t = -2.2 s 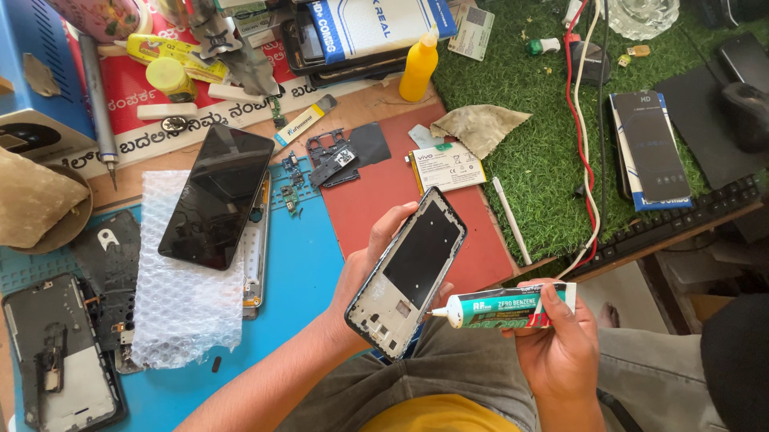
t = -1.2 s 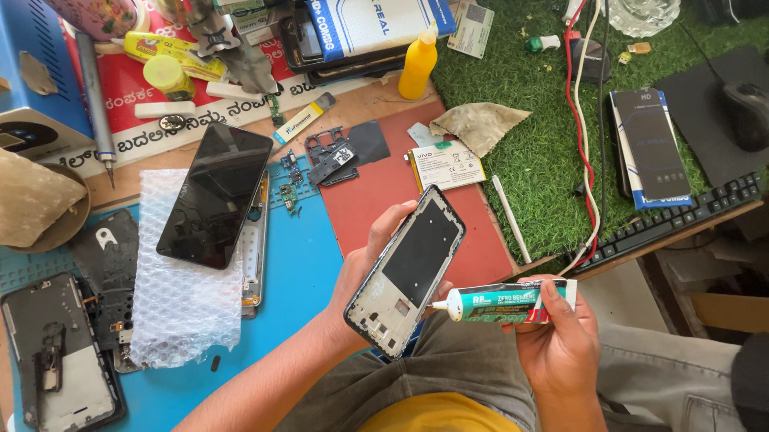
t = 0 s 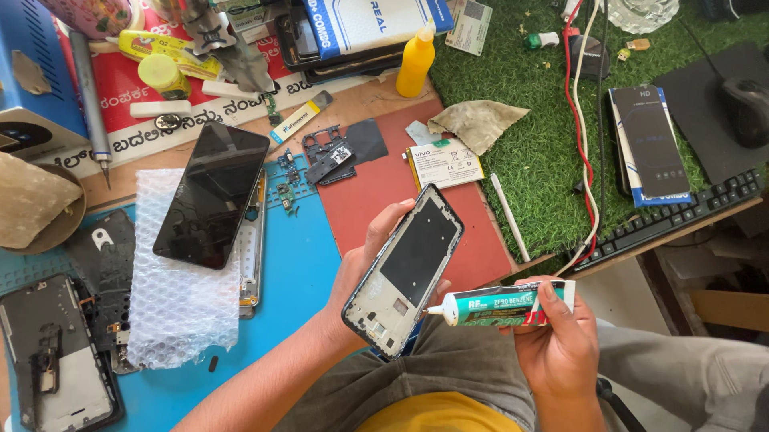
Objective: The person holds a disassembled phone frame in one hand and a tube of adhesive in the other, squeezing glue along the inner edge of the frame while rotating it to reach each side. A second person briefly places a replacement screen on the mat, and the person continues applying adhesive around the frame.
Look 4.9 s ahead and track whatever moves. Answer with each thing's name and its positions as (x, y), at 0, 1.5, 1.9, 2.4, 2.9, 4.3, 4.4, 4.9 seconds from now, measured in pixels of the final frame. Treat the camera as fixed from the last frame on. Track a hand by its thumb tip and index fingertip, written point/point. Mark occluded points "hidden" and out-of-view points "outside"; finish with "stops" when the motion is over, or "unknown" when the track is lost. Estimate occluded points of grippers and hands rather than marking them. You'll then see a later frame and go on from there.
teal and white adhesive tube: (505, 306) (515, 293) (516, 292) (519, 289) (521, 286) (525, 279) stops
left hand: (448, 284)/(407, 199) (457, 297)/(406, 198) (457, 297)/(405, 197) (455, 293)/(409, 201) (456, 288)/(419, 208) (446, 284)/(408, 198) stops
right hand: (554, 287)/(531, 285) (563, 279)/(542, 274) (564, 278)/(543, 273) (565, 276)/(544, 271) (571, 274)/(549, 269) (573, 269)/(549, 264) stops

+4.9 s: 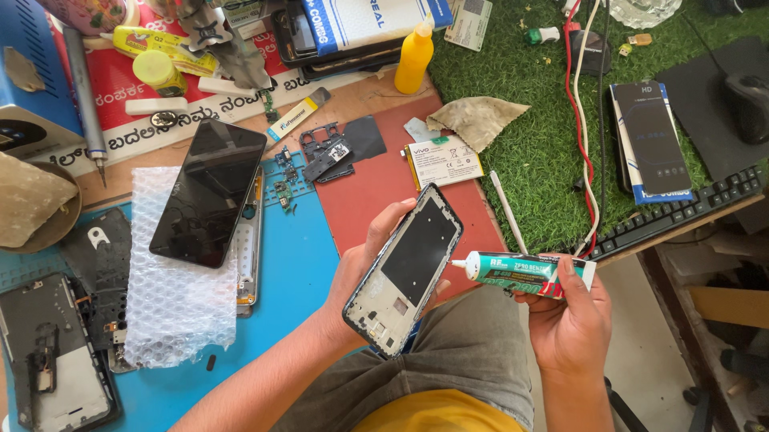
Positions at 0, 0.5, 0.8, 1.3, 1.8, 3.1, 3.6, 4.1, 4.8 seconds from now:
teal and white adhesive tube: (526, 272) (528, 271) (529, 269) (531, 267) (532, 263) (534, 258) (535, 256) stops
right hand: (573, 265)/(551, 260) (575, 264)/(552, 259) (574, 261)/(553, 257) (577, 261)/(557, 255) (578, 256)/(559, 251) (579, 253)/(566, 248) stops

